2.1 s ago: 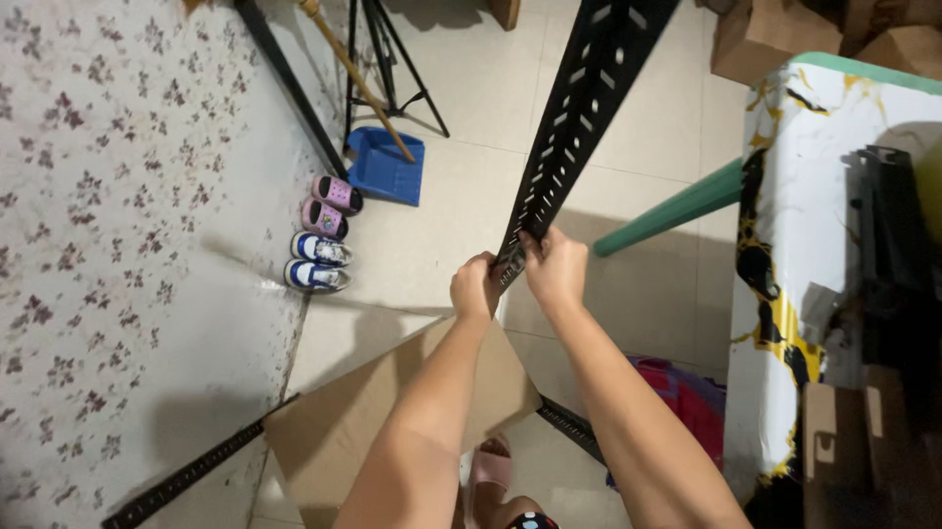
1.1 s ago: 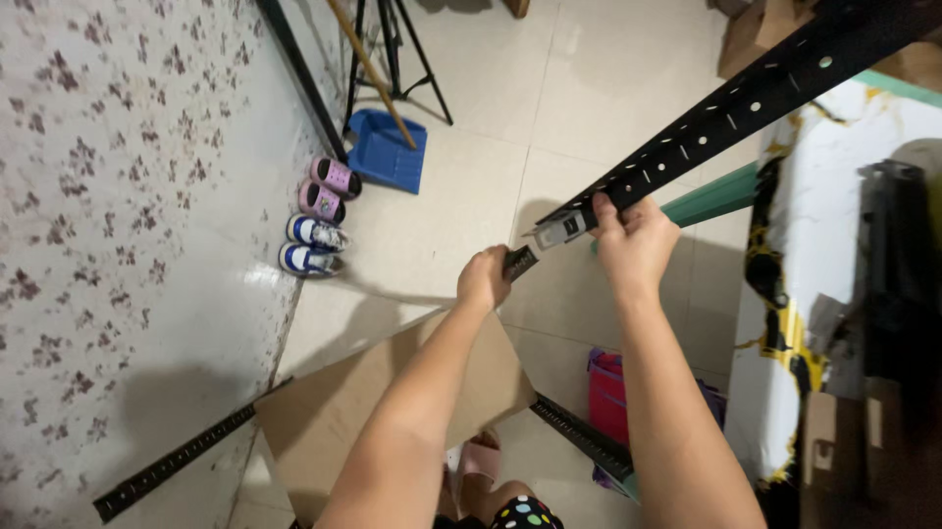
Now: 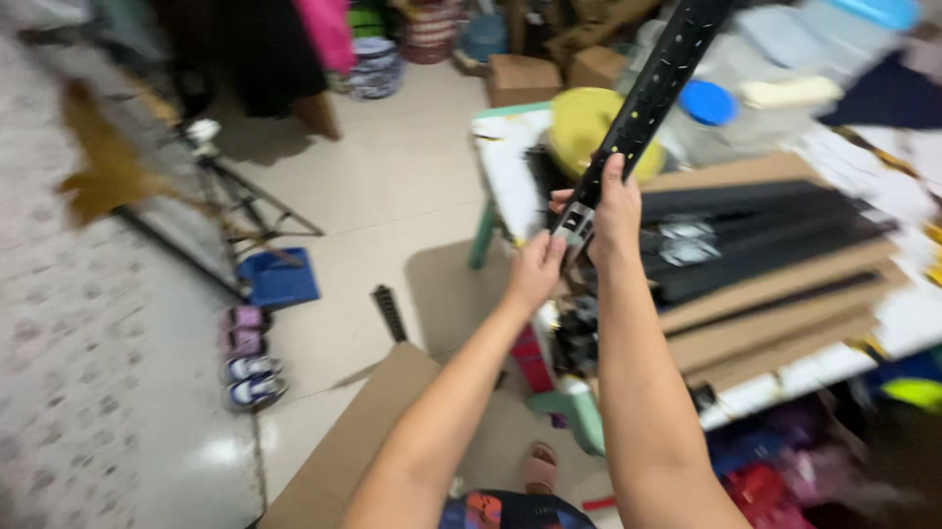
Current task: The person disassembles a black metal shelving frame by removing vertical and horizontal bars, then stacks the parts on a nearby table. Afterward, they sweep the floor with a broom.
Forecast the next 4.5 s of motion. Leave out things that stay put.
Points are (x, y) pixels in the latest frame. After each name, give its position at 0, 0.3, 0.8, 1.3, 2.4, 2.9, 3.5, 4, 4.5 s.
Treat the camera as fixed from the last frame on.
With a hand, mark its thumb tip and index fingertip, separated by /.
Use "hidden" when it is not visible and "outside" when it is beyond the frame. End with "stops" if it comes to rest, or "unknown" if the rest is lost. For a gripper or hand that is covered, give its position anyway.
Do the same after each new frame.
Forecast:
black slotted metal post: (648, 103) (766, 124) (897, 191) (716, 228) (708, 284) (708, 284) hidden hidden hidden
silver metal connector bracket: (573, 226) (686, 234) (695, 221) (661, 211) (641, 240) (641, 240) hidden hidden hidden
brown shelf board: (361, 448) (361, 448) (361, 448) (361, 448) (361, 448) (361, 448) (361, 448) (361, 448) (389, 502)
left hand: (564, 233)/(555, 251) (689, 231)/(666, 261) (688, 219)/(669, 226) (646, 218)/(658, 194) (458, 313)/(456, 297) (415, 450)/(411, 439) (423, 488)/(420, 477) (411, 502)/(397, 490) (403, 495)/(394, 482)
right hand: (620, 157)/(595, 161) (744, 169)/(711, 181) (830, 231)/(792, 227) (687, 237)/(678, 234) (493, 302)/(515, 263) (443, 418)/(454, 380) (435, 428)/(463, 386) (428, 467)/(437, 451) (415, 446)/(411, 451)

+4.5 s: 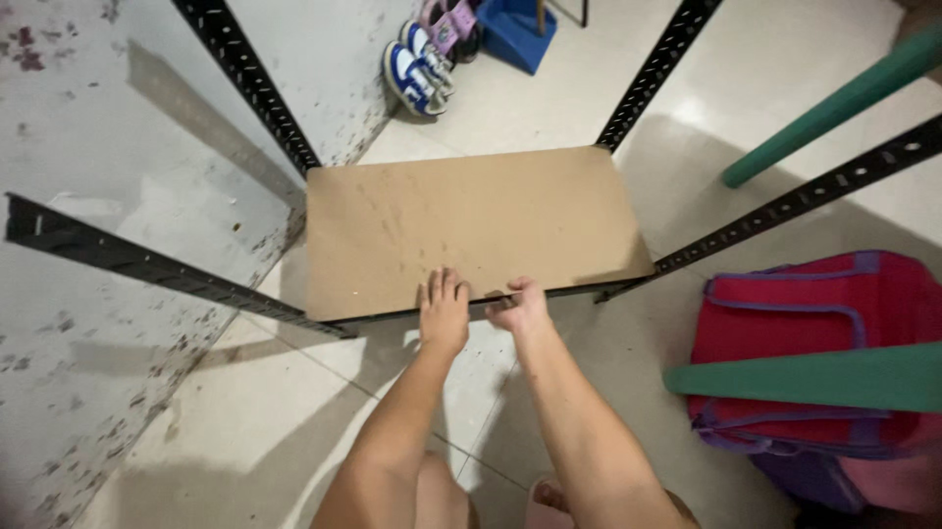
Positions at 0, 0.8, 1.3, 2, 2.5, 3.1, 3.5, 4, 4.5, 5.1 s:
brown shelf board: (474, 231) (507, 203) (530, 128) hidden hidden hidden outside outside outside outside
left hand: (459, 312)/(462, 285) (489, 314)/(485, 281) (492, 254)/(471, 208) outside unknown
right hand: (516, 281)/(504, 284) (536, 255)/(534, 253) (531, 212)/(531, 212) outside unknown

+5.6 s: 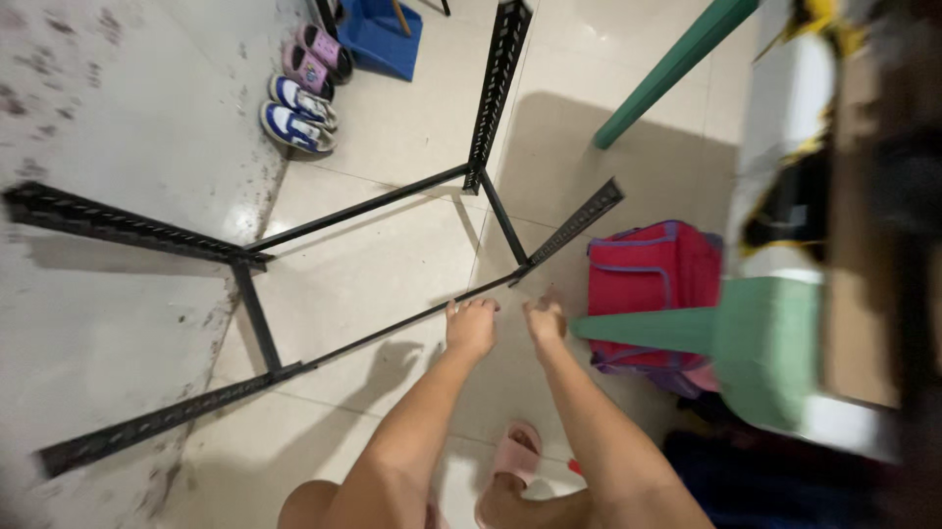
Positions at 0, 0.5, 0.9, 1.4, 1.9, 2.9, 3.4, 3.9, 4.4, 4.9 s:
black metal shelving frame: (442, 179) (505, 226) (497, 226) (491, 220) (493, 222) (491, 222) (490, 218) (495, 222) (468, 223) (468, 223)
black slotted metal post: (162, 420) (162, 420) (314, 374) (304, 379) (312, 374) (318, 407) (306, 470) (224, 336) (203, 366) (172, 350)
short black crossbar: (258, 319) (258, 319) (287, 323) (278, 323) (277, 324) (260, 325) (261, 330) (292, 321) (264, 338) (264, 338)
long black crossbar: (405, 322) (412, 324) (404, 322) (397, 323) (388, 331) (407, 324) (411, 323) (410, 331) (347, 377) (347, 377)
left hand: (487, 327)/(496, 310) (516, 285)/(519, 275) (500, 281)/(503, 272) (494, 281)/(498, 266) (496, 283)/(499, 274) (468, 288)/(473, 280) (417, 317)/(419, 311) (413, 319)/(416, 310) (345, 340)/(344, 330) (199, 352)/(160, 358)
right hand: (524, 304)/(541, 297) (549, 240)/(553, 238) (532, 241)/(536, 237) (524, 252)/(528, 239) (529, 247)/(535, 233) (533, 224)/(538, 221) (538, 214)/(538, 211) (522, 244)/(564, 248) (343, 336)/(328, 323) (269, 369)/(252, 356)

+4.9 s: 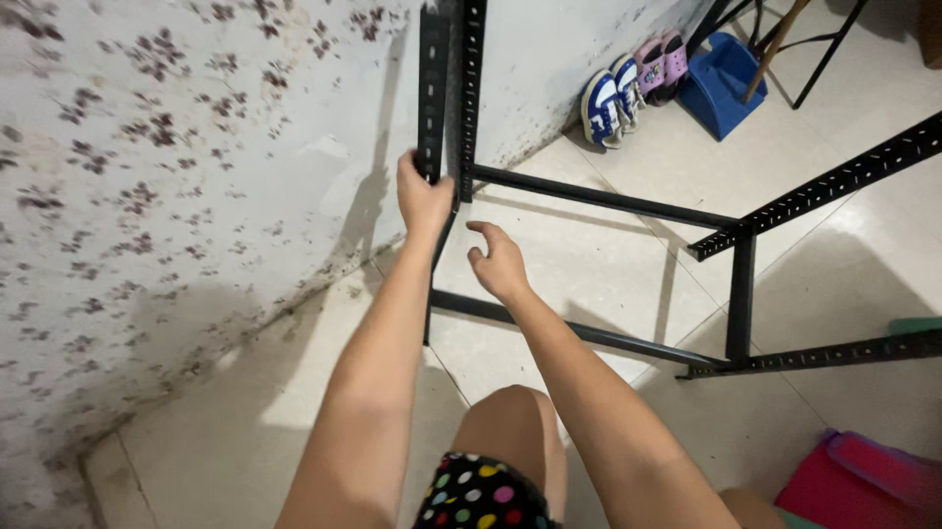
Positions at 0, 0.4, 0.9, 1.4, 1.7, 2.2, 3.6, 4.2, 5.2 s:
black metal shelving frame: (740, 294) (747, 305) (742, 284) (756, 290) (754, 290) (738, 267) stops
black slotted metal post: (431, 147) (410, 192) (401, 222) (406, 219) (405, 224) (399, 221) (384, 223) stops
short black crossbar: (443, 238) (443, 238) (443, 238) (461, 219) (461, 212) (458, 248) (479, 315) (461, 307) (423, 205)
left hand: (445, 172)/(413, 144) (435, 209)/(410, 203) (427, 239)/(418, 232) (437, 229)/(423, 232) (439, 235)/(424, 243) (424, 233)/(412, 229) (420, 232)/(410, 240) (422, 234)/(413, 247) (424, 235)/(412, 233)
right hand: (476, 251)/(472, 225) (463, 265)/(462, 257) (450, 296)/(453, 292) (433, 276)/(440, 284) (433, 265)/(437, 273) (458, 249)/(463, 260) (439, 303)/(440, 297) (436, 261)/(448, 252) (436, 226)/(430, 210)

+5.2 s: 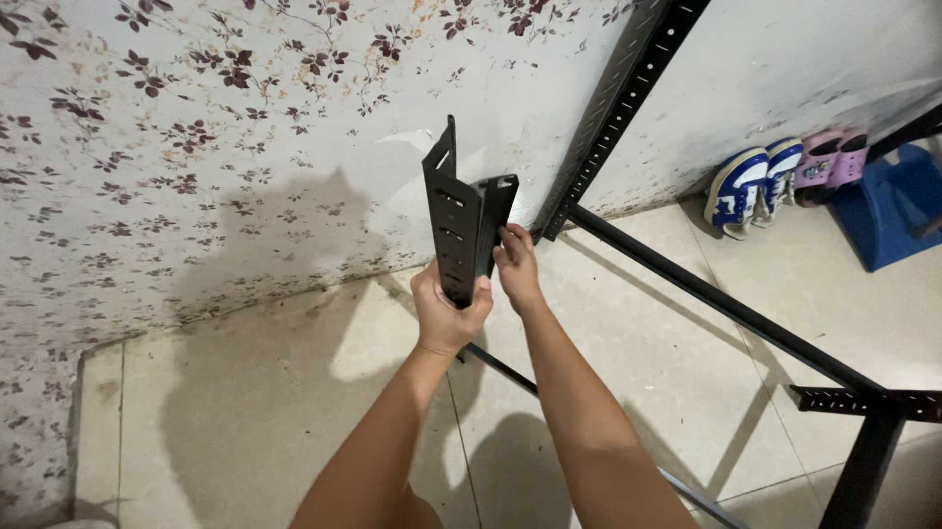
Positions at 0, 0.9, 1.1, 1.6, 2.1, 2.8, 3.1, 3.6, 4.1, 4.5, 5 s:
black metal shelving frame: (871, 467) (871, 467) (871, 467) (871, 467) (871, 467) (871, 467) (871, 467) (871, 467) (871, 467) outside outside
black slotted metal post: (455, 242) (445, 245) (460, 241) (511, 255) (429, 167) (440, 154) (458, 173) stops
long black crossbar: (523, 382) (523, 382) (523, 382) (639, 487) (620, 489) (612, 467) (631, 483) outside (682, 503) (695, 498) (691, 469)
left hand: (486, 277)/(474, 269) (477, 285)/(468, 266) (484, 279)/(476, 260) (507, 302)/(499, 278) (437, 193)/(429, 189) (451, 219)/(430, 192) (488, 297)/(469, 258) (523, 363)/(529, 359) (561, 401)/(557, 389) (645, 484)/(641, 450) (623, 453)/(605, 429)
right hand: (498, 250)/(499, 231) (488, 253)/(500, 227) (489, 272)/(497, 254) (478, 349)/(487, 343) (476, 348)/(483, 346) (473, 351)/(477, 345) (477, 355)/(480, 351) (560, 405)/(563, 400) outside outside outside

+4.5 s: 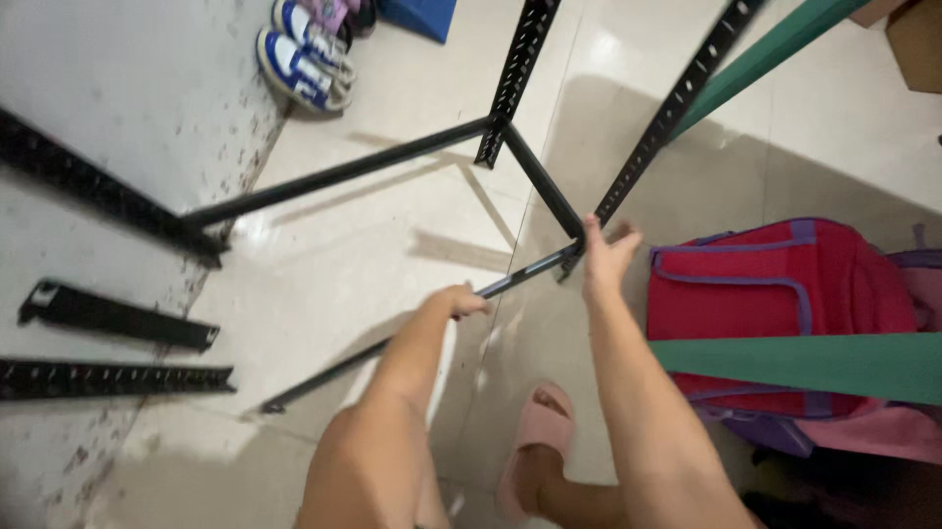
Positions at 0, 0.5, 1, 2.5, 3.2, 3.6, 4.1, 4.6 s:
black metal shelving frame: (542, 179) (509, 193) (502, 187) (547, 172) (538, 183) (534, 193) (506, 209) (500, 174)
long black crossbar: (434, 320) (390, 330) (349, 333) (385, 331) (358, 351) (363, 352) (415, 189) (99, 283)
left hand: (490, 309)/(472, 293) (453, 318)/(435, 319) (439, 316)/(419, 318) (541, 286)/(523, 292) (526, 294)/(514, 298) (518, 297)/(512, 295) (437, 218)/(397, 194) (66, 178)/outside
right hand: (585, 217)/(621, 217) (556, 189)/(574, 171) (569, 190)/(581, 176) (621, 197)/(618, 192) (624, 205)/(620, 200) (593, 210)/(592, 201) (537, 191)/(551, 177) (536, 165)/(603, 153)

